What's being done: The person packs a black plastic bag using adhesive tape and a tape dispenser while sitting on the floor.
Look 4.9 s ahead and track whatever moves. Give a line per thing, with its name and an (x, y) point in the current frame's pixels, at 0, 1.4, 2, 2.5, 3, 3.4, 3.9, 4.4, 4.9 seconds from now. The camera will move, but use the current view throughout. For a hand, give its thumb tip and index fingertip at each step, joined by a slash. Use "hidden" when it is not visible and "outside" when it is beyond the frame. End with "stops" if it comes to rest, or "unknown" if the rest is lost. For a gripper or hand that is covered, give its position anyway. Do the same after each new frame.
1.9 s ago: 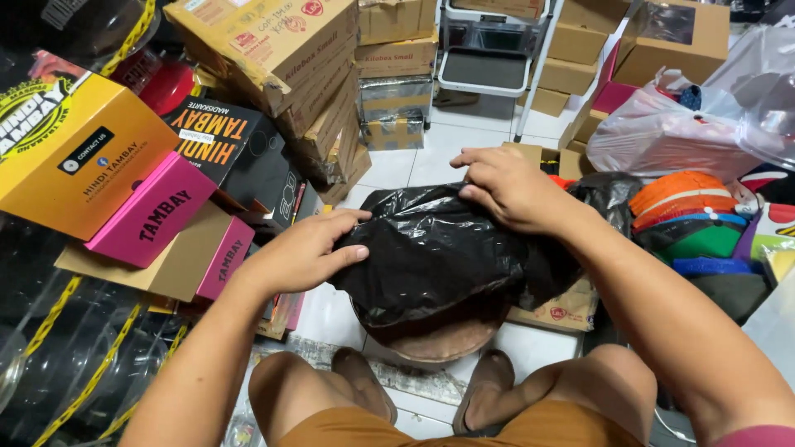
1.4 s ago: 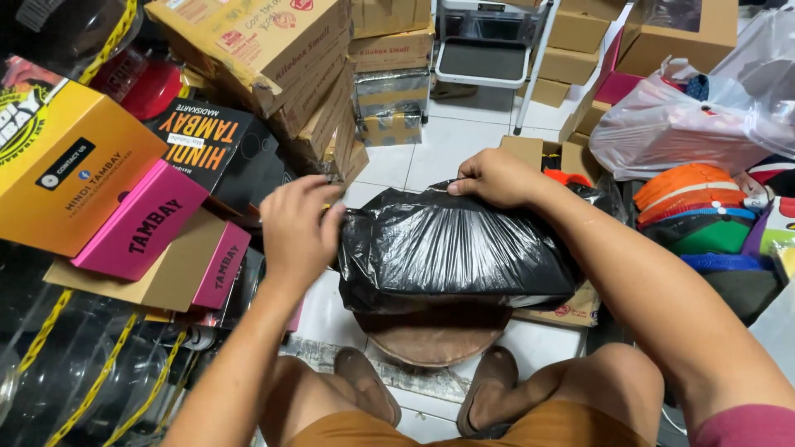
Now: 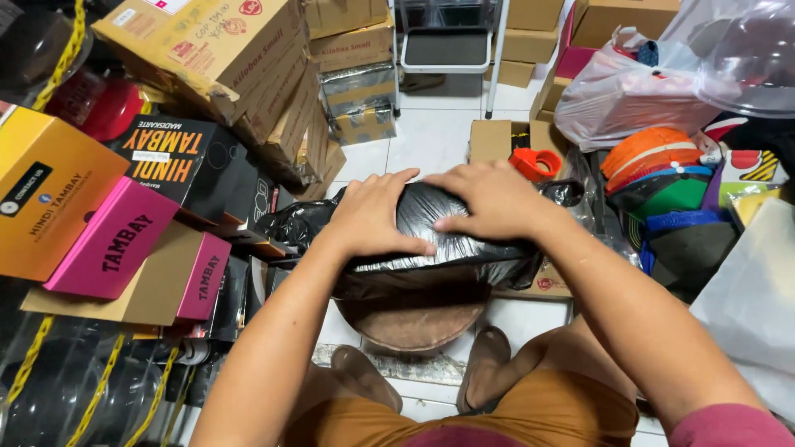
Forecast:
black plastic bag package: (422, 233) (412, 304) (398, 285) (401, 267) (399, 269) (387, 288) (381, 303) stops
red tape dispenser: (535, 163) (535, 163) (535, 163) (529, 153) (525, 145) (413, 162) (329, 237) (307, 253) (303, 240)
left hand: (432, 255)/(418, 172) (339, 317)/(362, 310) (394, 263)/(350, 233) (406, 275)/(356, 226) (409, 277)/(354, 227) (412, 277)/(360, 237) (358, 287)/(363, 273) (335, 209)/(334, 218) (327, 194)/(331, 198)
right hand: (432, 224)/(428, 181) (489, 278)/(492, 277) (426, 378)/(432, 372) (534, 184)/(545, 182) (542, 168)/(545, 173) (453, 192)/(445, 176) (378, 238)/(376, 236) (367, 257)/(366, 256) (367, 251)/(363, 253)

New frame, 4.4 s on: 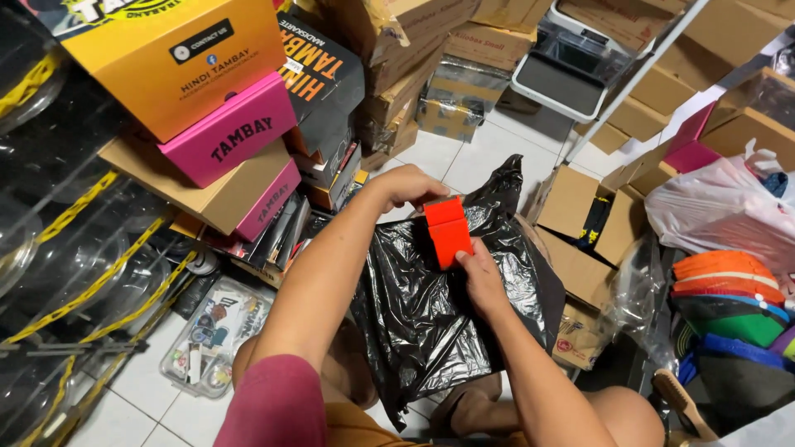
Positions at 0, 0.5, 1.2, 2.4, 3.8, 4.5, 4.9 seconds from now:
black plastic bag package: (447, 304) (447, 304) (455, 296) (460, 315) (487, 329) (489, 338) (486, 342)
red tape dispenser: (448, 231) (453, 224) (458, 218) (477, 260) (511, 288) (506, 291) (509, 267)
nearly empty tape roll: hidden hidden hidden hidden hidden (495, 319) (516, 280)
left hand: (446, 193)/(436, 200) (439, 174)/(438, 179) (421, 219)/(446, 188) (476, 233)/(486, 228) (501, 251)/(511, 248) (451, 283)/(473, 248) (459, 287)/(473, 249)
right hand: (457, 252)/(454, 251) (462, 247)/(455, 247) (471, 236)/(463, 242) (475, 278)/(478, 285) (509, 315)/(507, 325) (524, 299)/(518, 308) (529, 242)/(526, 259)

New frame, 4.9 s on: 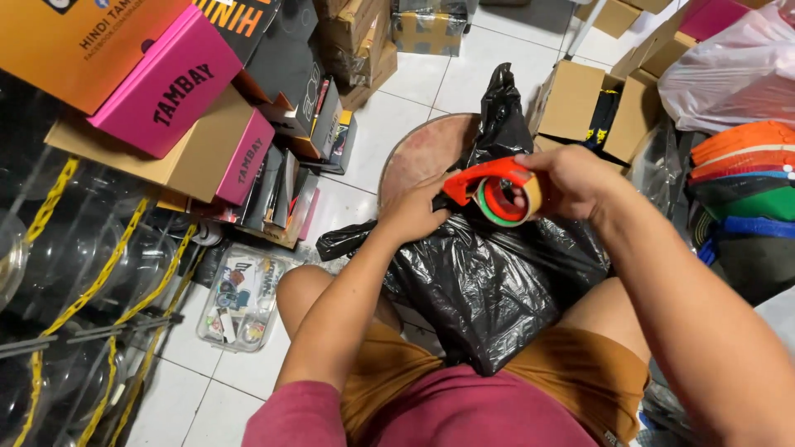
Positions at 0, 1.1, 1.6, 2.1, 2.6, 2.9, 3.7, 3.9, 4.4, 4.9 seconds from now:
red tape dispenser: (492, 186) (495, 236) (499, 243) (503, 251) (504, 256) (501, 253) (488, 226) (517, 206) (571, 258) (593, 229)
nearly empty tape roll: (507, 199) hidden hidden hidden hidden hidden hidden hidden (572, 284) (602, 257)
left hand: (448, 216)/(459, 174) (441, 207)/(463, 196) (469, 198)/(484, 187) (481, 207)/(501, 203) (468, 223)/(470, 215) (469, 220)/(473, 213) (468, 216)/(460, 216) (463, 215)/(458, 216) (465, 235)/(477, 198) (543, 255)/(544, 150)
right hand: (516, 155)/(515, 174) (507, 263)/(513, 259) (511, 263)/(519, 265) (517, 278)/(528, 276) (518, 281)/(528, 281) (516, 275)/(527, 275) (491, 234)/(513, 222) (510, 221)/(543, 210) (599, 267)/(607, 275) (633, 235)/(632, 231)

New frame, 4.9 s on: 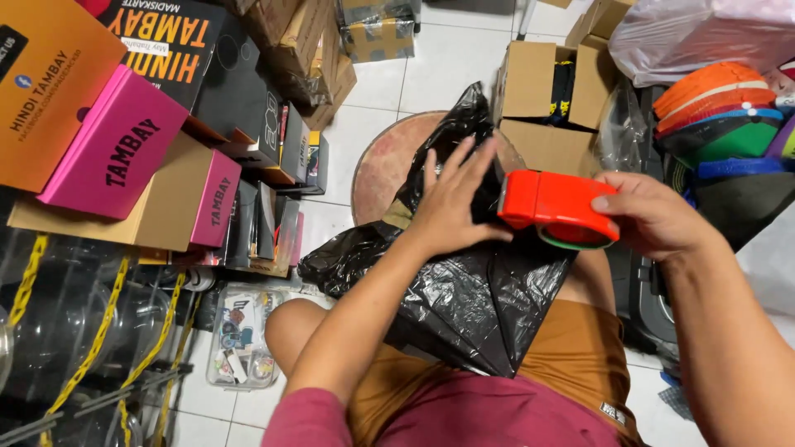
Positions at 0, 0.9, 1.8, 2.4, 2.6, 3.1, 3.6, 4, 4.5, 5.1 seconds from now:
black plastic bag package: (453, 267) (449, 254) (430, 252) (463, 259) (475, 250) (454, 231) (451, 191) (436, 194) stops
red tape dispenser: (559, 207) (535, 134) (491, 118) (550, 86) (604, 101) (607, 173) (565, 224) (553, 251) (560, 255) (547, 236)
nearly empty tape roll: (574, 233) hidden hidden (523, 112) (576, 136) (584, 201) (560, 248) (547, 273) (545, 272) (545, 258)
left hand: (516, 243)/(493, 141) (412, 218)/(369, 187) (329, 180)/(324, 178) (439, 263)/(420, 243) (475, 268)/(450, 212) (518, 325)/(545, 264) (496, 300)/(502, 221) (547, 242)/(531, 173) (552, 232)/(560, 210) (531, 220)/(529, 222)
right hand: (597, 206)/(597, 203) (537, 174)/(547, 161) (480, 151)/(498, 149) (552, 114)/(560, 112) (632, 124)/(621, 111) (635, 204)/(618, 176) (610, 233)/(584, 234) (587, 242)/(545, 248) (596, 237)/(529, 235) (584, 226)/(541, 240)

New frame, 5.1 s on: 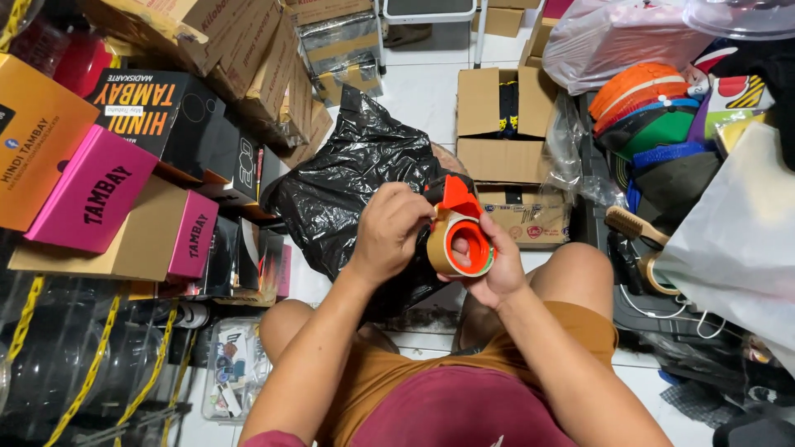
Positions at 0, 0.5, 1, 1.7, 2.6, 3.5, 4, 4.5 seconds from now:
red tape dispenser: (462, 227) (458, 205) (436, 208) (420, 217) (396, 213) (386, 214) stops
nearly empty tape roll: (460, 246) (447, 229) (422, 228) (404, 233) (383, 230) (190, 348) (214, 358) (214, 358)
left hand: (433, 211)/(433, 213) (406, 192)/(413, 188) (418, 229)/(413, 217) (402, 232)/(404, 210) (381, 223)/(382, 208) (212, 350)/(208, 351) (231, 373)/(230, 385) (331, 262)/(328, 245)
right hand: (488, 213)/(456, 230) (484, 203)/(462, 209) (441, 220)/(450, 199) (423, 245)/(432, 205) (417, 215)/(418, 193) (420, 211)/(420, 198) (565, 221)/(568, 215) (616, 266)/(634, 262)

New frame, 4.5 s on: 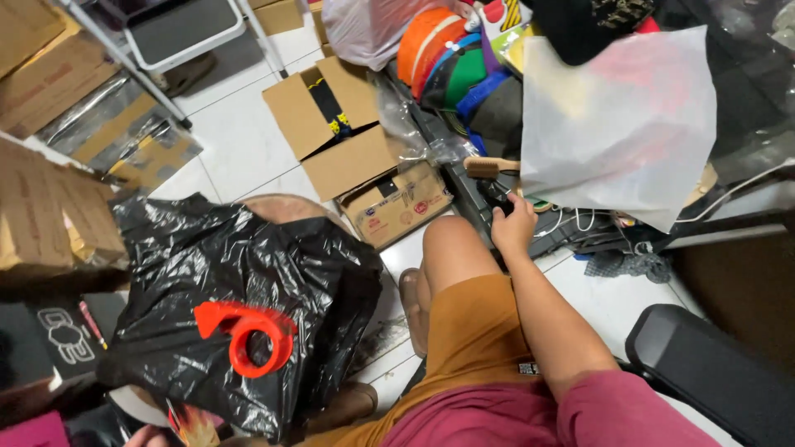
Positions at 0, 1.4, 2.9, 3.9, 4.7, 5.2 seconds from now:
brown packing tape roll: hidden (467, 214) outside (234, 430) (240, 434) (249, 421)
left hand: (228, 403)/(212, 390) (430, 226)/(418, 202) (288, 406)/(246, 417) (293, 383)/(240, 378) (234, 395)/(236, 405) (248, 381)/(242, 391)
right hand: (498, 212)/(508, 199) (489, 199)/(479, 193) (338, 333)/(327, 280) (341, 323)/(332, 277) (330, 343)/(340, 277) (331, 345)/(344, 279)

